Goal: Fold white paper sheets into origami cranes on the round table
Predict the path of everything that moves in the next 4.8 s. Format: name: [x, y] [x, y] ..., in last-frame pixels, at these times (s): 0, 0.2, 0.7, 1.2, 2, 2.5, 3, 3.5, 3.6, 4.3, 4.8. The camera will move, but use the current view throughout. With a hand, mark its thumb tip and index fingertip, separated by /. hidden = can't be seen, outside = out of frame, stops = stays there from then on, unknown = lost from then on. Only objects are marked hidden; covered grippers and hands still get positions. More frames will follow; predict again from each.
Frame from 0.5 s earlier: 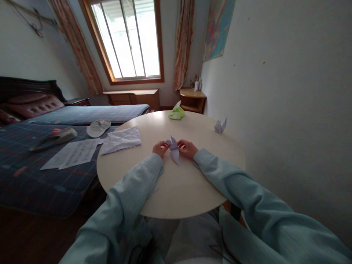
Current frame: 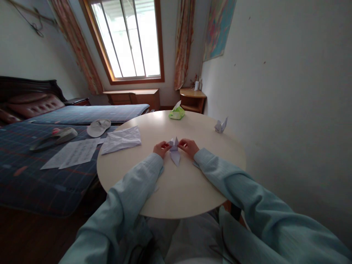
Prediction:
right hand: [178, 146]/[179, 147] [178, 146]/[179, 147] [179, 146]/[179, 146] [179, 145]/[179, 144] [179, 144]/[179, 145] [179, 143]/[180, 143] [179, 143]/[179, 143] [178, 152]/[176, 144] [177, 153]/[175, 142] [177, 152]/[176, 139] [181, 144]/[179, 141]

